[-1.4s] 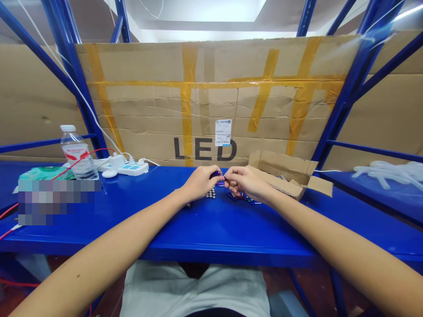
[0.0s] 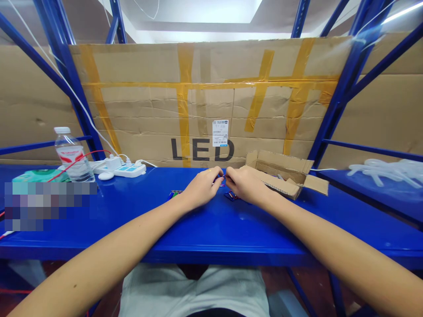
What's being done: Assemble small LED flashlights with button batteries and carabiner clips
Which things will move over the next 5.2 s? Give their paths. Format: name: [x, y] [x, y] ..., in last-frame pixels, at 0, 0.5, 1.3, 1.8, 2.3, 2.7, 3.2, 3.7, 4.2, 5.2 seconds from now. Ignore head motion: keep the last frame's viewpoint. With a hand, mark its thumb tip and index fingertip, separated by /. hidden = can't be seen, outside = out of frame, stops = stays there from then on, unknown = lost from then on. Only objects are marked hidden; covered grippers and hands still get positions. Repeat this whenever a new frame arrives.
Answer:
purple flashlight body: [221, 178] [219, 174] [223, 173] [226, 172] [224, 173] [228, 173] [219, 177] [220, 180] [221, 184] [217, 202]
small flashlight end cap: hidden [228, 173] hidden hidden hidden hidden hidden [225, 179] [225, 186] [225, 200]
left hand: [223, 179]/[224, 180] [216, 176]/[215, 174] [192, 144]/[214, 159] [191, 146]/[210, 161] [196, 148]/[216, 161] [198, 150]/[219, 163] [224, 178]/[223, 174] [217, 180]/[221, 179] [221, 185]/[220, 188] [212, 203]/[214, 208]
right hand: [227, 178]/[228, 182] [233, 170]/[233, 174] [224, 175]/[226, 178] [230, 173]/[228, 175] [226, 173]/[226, 176] [233, 173]/[234, 176] [222, 177]/[223, 181] [227, 183]/[228, 184] [221, 185]/[227, 190] [226, 205]/[232, 206]

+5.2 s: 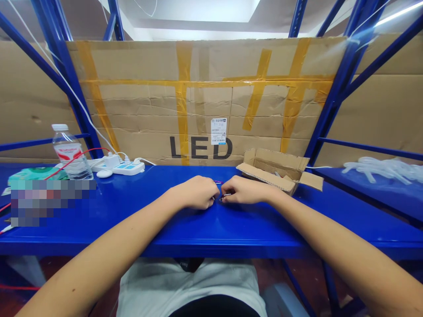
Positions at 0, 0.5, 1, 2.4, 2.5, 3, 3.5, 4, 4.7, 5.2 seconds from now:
purple flashlight body: [215, 197] [211, 199] hidden [194, 206] stops
purple carabiner clip: hidden hidden [233, 190] [226, 174] [226, 173] [226, 183] [228, 184] [225, 184] [218, 191] [228, 210]
small flashlight end cap: [223, 195] [224, 198] [229, 191] [222, 174] [222, 171] [224, 180] [225, 181] [224, 179] [215, 169] [216, 176]
left hand: [210, 199]/[212, 204] [208, 200]/[207, 204] [213, 204]/[208, 203] [223, 178]/[218, 176] [223, 173]/[217, 172] [226, 181]/[222, 182] [228, 182]/[224, 183] [226, 180]/[223, 181] [219, 168]/[217, 168] [216, 178]/[218, 179]
right hand: [224, 201]/[230, 202] [224, 204]/[228, 206] [228, 196]/[228, 196] [225, 175]/[226, 173] [226, 172]/[227, 170] [224, 185]/[229, 185] [222, 192]/[227, 189] [223, 186]/[229, 182] [218, 191]/[223, 189] [227, 208]/[236, 208]

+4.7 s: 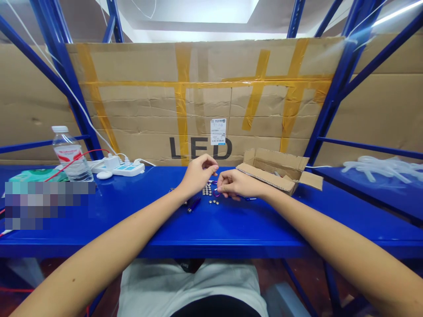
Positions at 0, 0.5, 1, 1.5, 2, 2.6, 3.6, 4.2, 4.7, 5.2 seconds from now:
purple carabiner clip: [218, 191] [228, 210] stops
small open cardboard box: [275, 172] [275, 172] [275, 172] [272, 172] [272, 172] [272, 172] [257, 160] [249, 162] stops
small flashlight end cap: [215, 169] [215, 176] [217, 192] [218, 196] stops
left hand: [218, 168]/[217, 168] [216, 179]/[217, 180] [216, 195]/[217, 197] [218, 198]/[217, 197] [218, 190]/[216, 193] [217, 191]/[215, 194] [215, 205]/[219, 207] [214, 205]/[217, 207] [222, 180]/[225, 183] [236, 170]/[237, 172]
right hand: [218, 192]/[223, 189] [227, 209]/[236, 208] [229, 180]/[235, 184] [277, 165]/[275, 166] [269, 179]/[269, 178] [271, 178]/[264, 177] [251, 175]/[245, 172] [243, 177]/[238, 177] stops

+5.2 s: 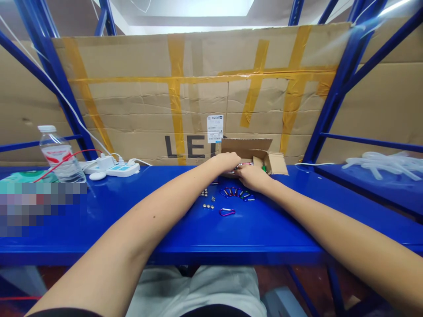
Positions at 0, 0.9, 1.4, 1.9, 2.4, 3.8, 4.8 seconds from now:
purple flashlight body: [187, 208] [187, 208] [187, 208] [187, 208] [187, 208] [203, 170] [207, 167]
small open cardboard box: [250, 159] [252, 166] [256, 167] stops
small flashlight end cap: hidden hidden [207, 169] [215, 178] hidden hidden [219, 201]
silver button battery: [212, 207] [212, 207] [212, 207] [212, 207] [212, 207] [212, 207] [215, 196]
left hand: [234, 169]/[234, 171] [234, 159]/[236, 160] [208, 169]/[208, 170] [215, 182]/[212, 182] [195, 201]/[194, 199] [204, 172]/[206, 172] [209, 172]/[212, 171]
right hand: [242, 176]/[237, 176] [245, 176]/[242, 174] [222, 172]/[223, 170] [215, 179]/[216, 179] [217, 191]/[215, 195] [217, 201]/[214, 204] [218, 196]/[217, 196]

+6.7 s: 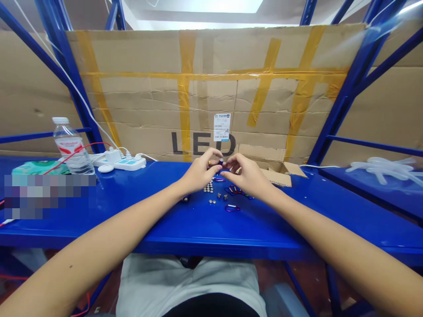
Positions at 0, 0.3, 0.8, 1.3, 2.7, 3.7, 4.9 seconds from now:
purple flashlight body: [221, 165] [226, 164] [227, 166] [232, 166] [231, 167] [226, 167] [218, 164]
silver button battery: [214, 203] [214, 203] [214, 203] [214, 203] [214, 203] [214, 203] [230, 173]
left hand: [220, 166]/[223, 159] [225, 162]/[221, 163] [231, 173]/[228, 165] [232, 175]/[230, 169] [229, 174]/[228, 172] [229, 171]/[227, 168] [222, 167]/[227, 165]
right hand: [223, 172]/[228, 166] [225, 168]/[228, 165] [227, 171]/[227, 165] [236, 165]/[232, 167] [232, 170]/[230, 169] [221, 176]/[223, 172] [231, 176]/[231, 177]

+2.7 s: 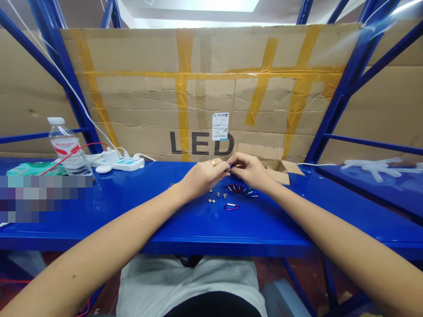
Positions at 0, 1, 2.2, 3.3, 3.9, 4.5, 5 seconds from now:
purple flashlight body: [230, 166] [225, 167] [217, 163] [212, 161] [214, 163] [222, 171] [213, 164]
silver button battery: [213, 201] [213, 201] [229, 172] hidden hidden hidden hidden
silver button battery: [210, 201] [210, 201] [210, 201] [209, 201] [210, 203] [227, 170] hidden
left hand: [228, 173]/[227, 171] [228, 170]/[227, 167] [221, 166]/[226, 164] [215, 164]/[220, 163] [217, 166]/[221, 165] [226, 177]/[230, 177] [216, 166]/[219, 165]
right hand: [232, 169]/[229, 168] [221, 175]/[222, 171] [231, 175]/[230, 176] [215, 193]/[211, 197] [212, 202]/[210, 206] [230, 171]/[230, 173] [226, 183]/[224, 184]

